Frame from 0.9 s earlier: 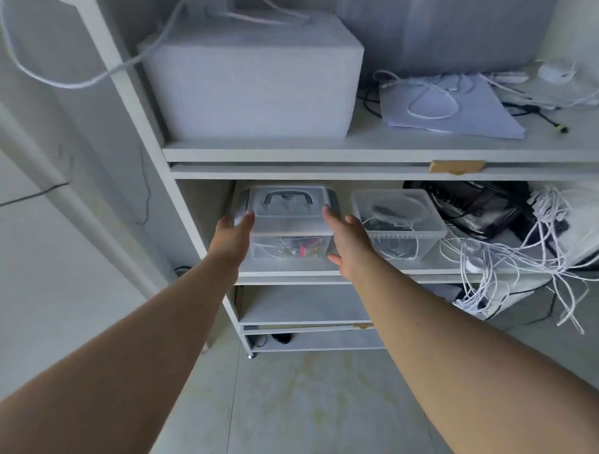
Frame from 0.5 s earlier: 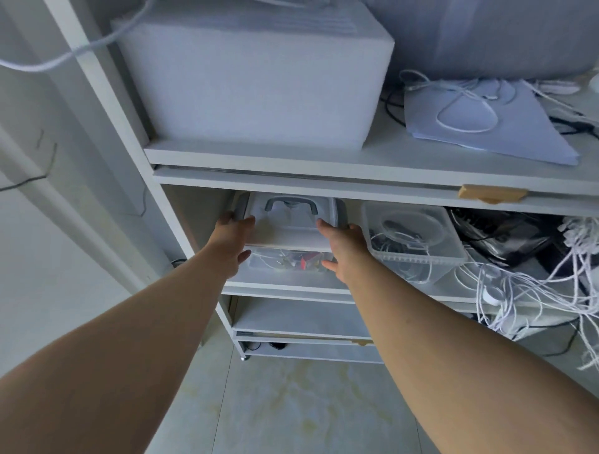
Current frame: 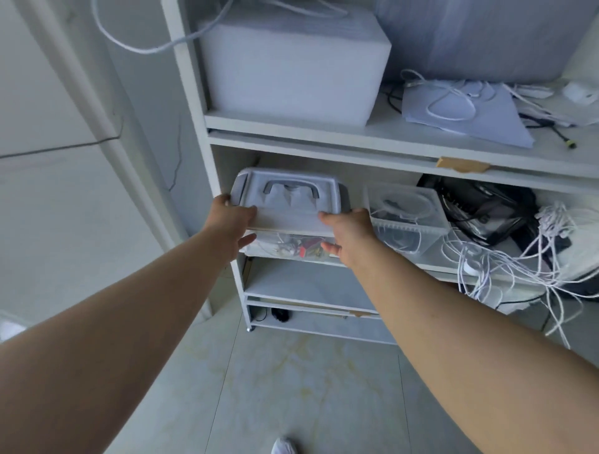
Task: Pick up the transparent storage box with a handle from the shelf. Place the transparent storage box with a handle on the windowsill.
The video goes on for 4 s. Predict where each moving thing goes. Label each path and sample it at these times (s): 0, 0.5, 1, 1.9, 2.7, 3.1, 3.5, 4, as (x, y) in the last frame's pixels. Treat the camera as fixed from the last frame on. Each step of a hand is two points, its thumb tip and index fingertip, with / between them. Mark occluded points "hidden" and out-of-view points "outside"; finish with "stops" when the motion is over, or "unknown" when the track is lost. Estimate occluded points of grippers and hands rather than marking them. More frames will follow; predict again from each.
transparent storage box with gray handle: (288, 213) (28, 324) outside outside outside stops
left hand: (255, 209)/(232, 194) outside outside outside outside outside outside outside
right hand: (314, 213)/(334, 214) (75, 312)/(133, 283) outside outside outside outside outside outside

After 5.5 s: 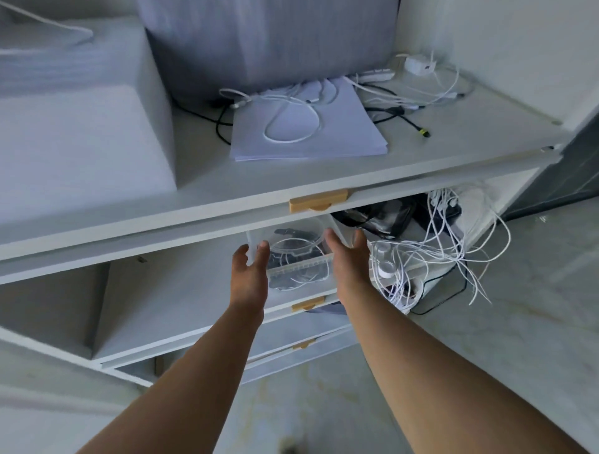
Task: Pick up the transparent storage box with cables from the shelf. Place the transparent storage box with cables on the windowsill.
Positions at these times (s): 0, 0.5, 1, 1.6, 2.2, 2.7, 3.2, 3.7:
transparent storage box with cables: (294, 253) (292, 259) (277, 326) hidden hidden hidden outside outside
left hand: (264, 243)/(252, 242) (273, 273)/(257, 257) (250, 382)/(207, 344) unknown
right hand: (329, 228)/(355, 227) (316, 253)/(327, 253) (325, 350)/(331, 313) unknown

